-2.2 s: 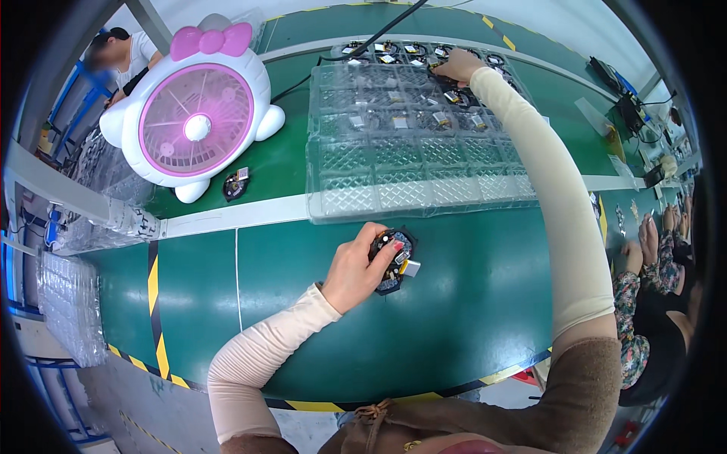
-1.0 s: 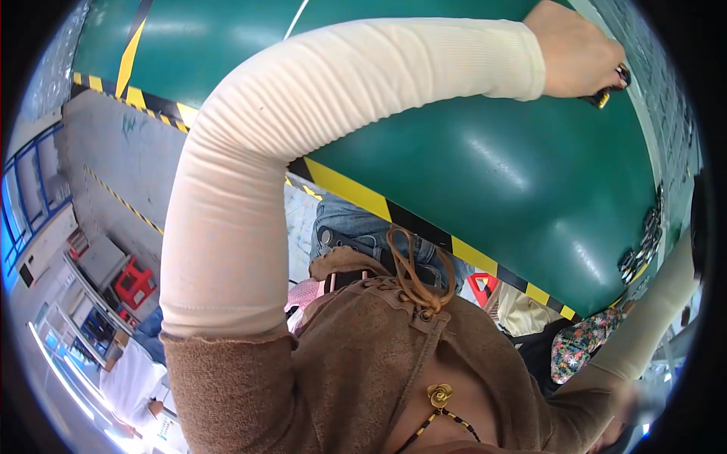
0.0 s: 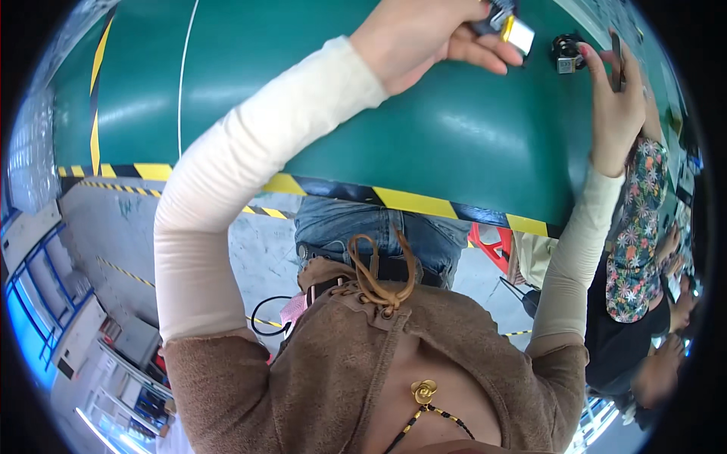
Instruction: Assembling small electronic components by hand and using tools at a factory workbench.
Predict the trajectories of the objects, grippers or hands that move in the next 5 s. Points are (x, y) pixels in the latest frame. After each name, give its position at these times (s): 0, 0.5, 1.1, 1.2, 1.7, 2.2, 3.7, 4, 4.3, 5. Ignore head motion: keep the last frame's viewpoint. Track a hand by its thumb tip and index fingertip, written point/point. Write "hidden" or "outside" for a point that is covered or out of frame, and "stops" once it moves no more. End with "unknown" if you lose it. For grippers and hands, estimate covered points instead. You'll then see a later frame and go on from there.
round black watch module with battery: (495, 16) (494, 53) (491, 84) (490, 81) (477, 76) (485, 78) (502, 112) (482, 67) (475, 70) (486, 89)
metal tweezers: (617, 61) (526, 117) (559, 106) (561, 101) (543, 100) (559, 99) (557, 111) (533, 119) (499, 152) (487, 169)
left hand: (487, 2)/(503, 4) (476, 9)/(506, 36) (478, 85)/(496, 51) (478, 83)/(487, 46) (476, 67)/(476, 56) (478, 73)/(474, 63) (496, 102)/(531, 65) (468, 59)/(476, 35) (469, 65)/(479, 25) (476, 64)/(492, 61)
right hand: (574, 55)/(595, 35) (507, 90)/(513, 64) (520, 84)/(511, 59) (514, 86)/(505, 66) (503, 91)/(498, 60) (509, 89)/(503, 61) (520, 107)/(514, 98) (507, 114)/(519, 66) (487, 122)/(494, 96) (488, 134)/(481, 109)

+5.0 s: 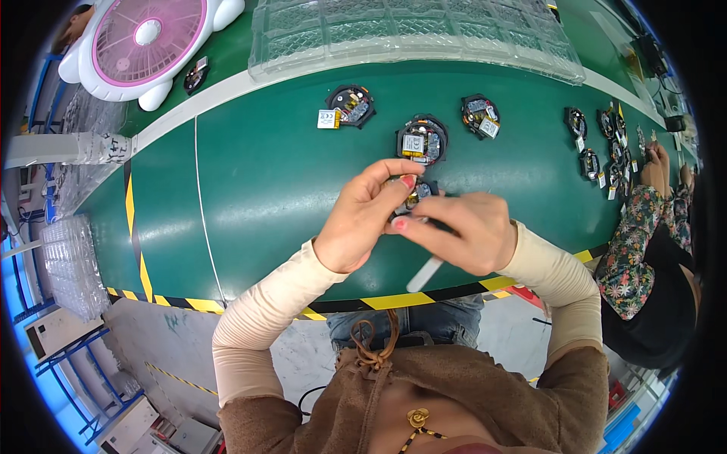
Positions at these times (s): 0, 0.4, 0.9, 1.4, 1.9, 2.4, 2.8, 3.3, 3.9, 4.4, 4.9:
round black watch module with battery: (416, 199) (397, 185) (389, 179) (391, 175) (388, 173) (390, 174) (396, 174) (397, 175) (399, 177) (397, 173) (395, 172)
metal tweezers: (432, 266) (543, 147) (456, 160) (447, 171) (450, 181) (447, 182) (451, 169) (450, 168) (454, 171) stops
left hand: (402, 181)/(418, 166) (386, 170)/(397, 150) (380, 177)/(387, 150) (384, 173)/(399, 156) (385, 173)/(397, 159) (382, 173)/(394, 156) (388, 177)/(398, 157) stops
right hand: (430, 233)/(408, 225) (509, 125)/(480, 115) (467, 153)/(441, 149) (450, 172)/(429, 161) (452, 179)/(435, 161) (444, 188)/(427, 170) (459, 166)/(437, 160) (463, 163)/(443, 150) stops

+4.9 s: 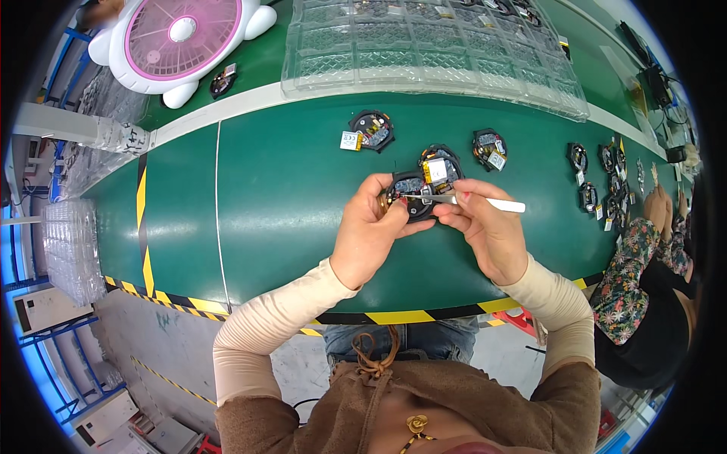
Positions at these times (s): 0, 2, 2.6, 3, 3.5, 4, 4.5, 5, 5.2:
round black watch module with battery: (409, 196) (422, 199) (533, 144) (561, 132) stops
round black watch module with battery: (490, 149) (490, 149) (490, 149) (485, 167) (494, 179) (435, 203) (425, 207) stops
metal tweezers: (463, 201) (423, 255) (559, 132) (501, 149) (505, 157) (495, 179) (482, 205) (471, 217) (469, 220)
left hand: (405, 201)/(409, 183) (408, 195)/(422, 186) (426, 208)/(440, 195) (430, 213)/(445, 202) (431, 212)/(446, 199) (419, 209)/(429, 173) (419, 204)/(408, 189) (412, 201)/(408, 194) (413, 205)/(410, 200)
right hand: (469, 195)/(454, 183) (415, 248)/(416, 262) (541, 134)/(543, 117) (496, 162)/(493, 130) (492, 177)/(498, 142) (448, 214)/(448, 195) (449, 219)/(440, 187) (438, 228)/(441, 191) (436, 229)/(438, 192)

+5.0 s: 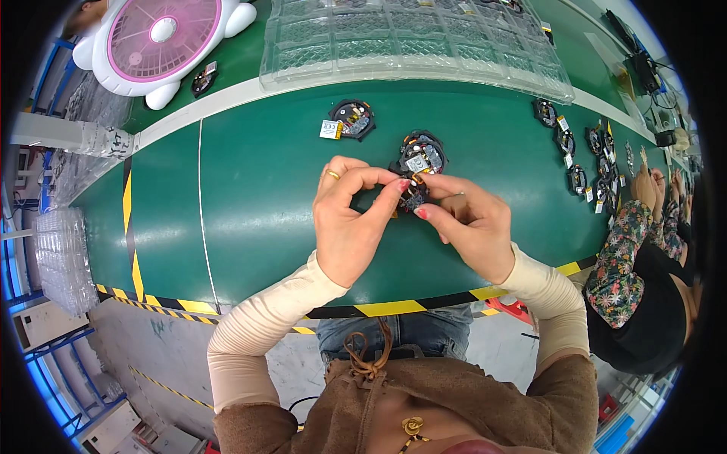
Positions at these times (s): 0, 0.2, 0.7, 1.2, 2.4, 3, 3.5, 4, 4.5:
round black watch module with battery: (409, 193) (403, 191) (404, 174) (405, 194) (409, 204) (411, 202) (410, 211) (413, 206) (408, 202)
metal tweezers: (457, 202) (455, 205) (458, 197) (471, 196) (462, 200) (470, 194) (466, 190) (467, 191) (460, 197)
left hand: (394, 189)/(389, 181) (395, 192)/(392, 187) (400, 195)/(395, 190) (401, 201)/(394, 197) (401, 204)/(390, 203) (399, 198)/(397, 188) (399, 203)/(406, 176) (394, 194)/(397, 182) (395, 197)/(399, 187)
right hand: (423, 215)/(424, 177) (421, 216)/(420, 178) (430, 200)/(421, 174) (430, 205)/(423, 178) (428, 206)/(420, 190) (434, 203)/(423, 184) (437, 207)/(421, 187) (433, 206)/(421, 182) (429, 207)/(420, 179)

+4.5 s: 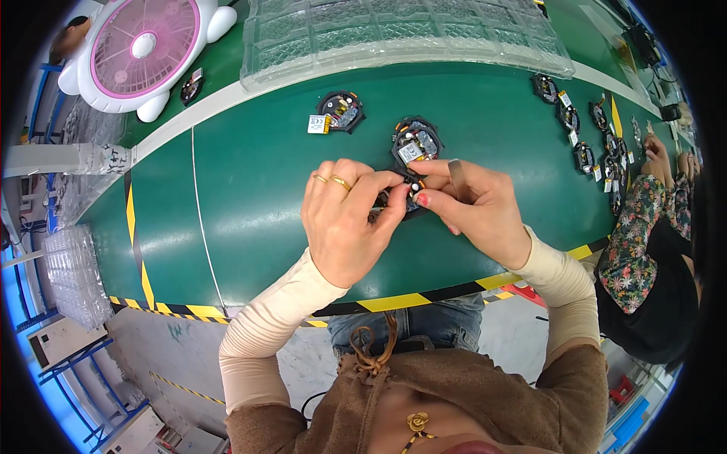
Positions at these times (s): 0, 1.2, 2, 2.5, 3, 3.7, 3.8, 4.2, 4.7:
metal tweezers: (459, 184) (461, 178) (463, 182) (458, 178) (453, 181) (455, 172) (463, 169) (457, 176) (463, 181)
left hand: (390, 188)/(392, 178) (388, 183)/(386, 176) (390, 183)/(390, 169) (393, 186)/(397, 160) (393, 189)/(394, 164) (398, 188)/(397, 167) (396, 185)/(389, 174) (395, 189)/(394, 181) (395, 192)/(390, 189)

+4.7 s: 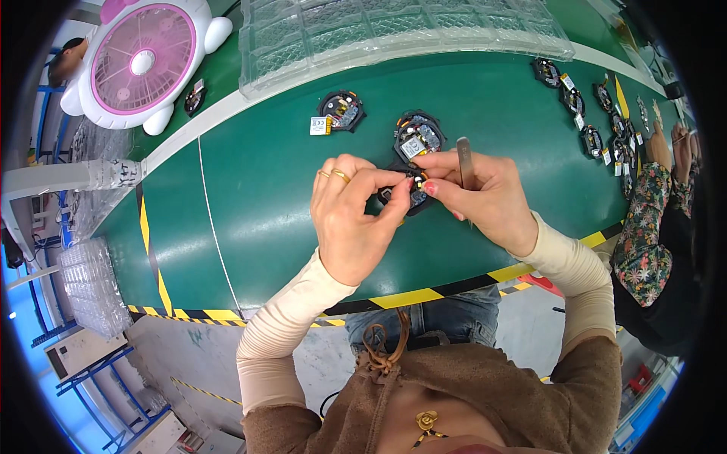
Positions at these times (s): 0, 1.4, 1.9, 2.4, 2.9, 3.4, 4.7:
round black watch module with battery: (404, 190) (425, 219) (405, 187) (404, 199) (389, 168) (398, 177) (403, 177)
metal tweezers: (467, 173) (470, 164) (459, 200) (453, 214) (524, 168) (458, 170) (459, 167)
left hand: (400, 188)/(394, 185) (413, 209)/(417, 173) (395, 181)/(389, 150) (394, 185)/(401, 160) (375, 171)/(385, 146) (385, 175)/(407, 160) (391, 179)/(408, 159)
right hand: (433, 188)/(419, 163) (441, 187)/(434, 188) (429, 205)/(422, 170) (440, 191)/(432, 176) (576, 125)/(508, 142) (459, 167)/(438, 157) (460, 162)/(439, 158)

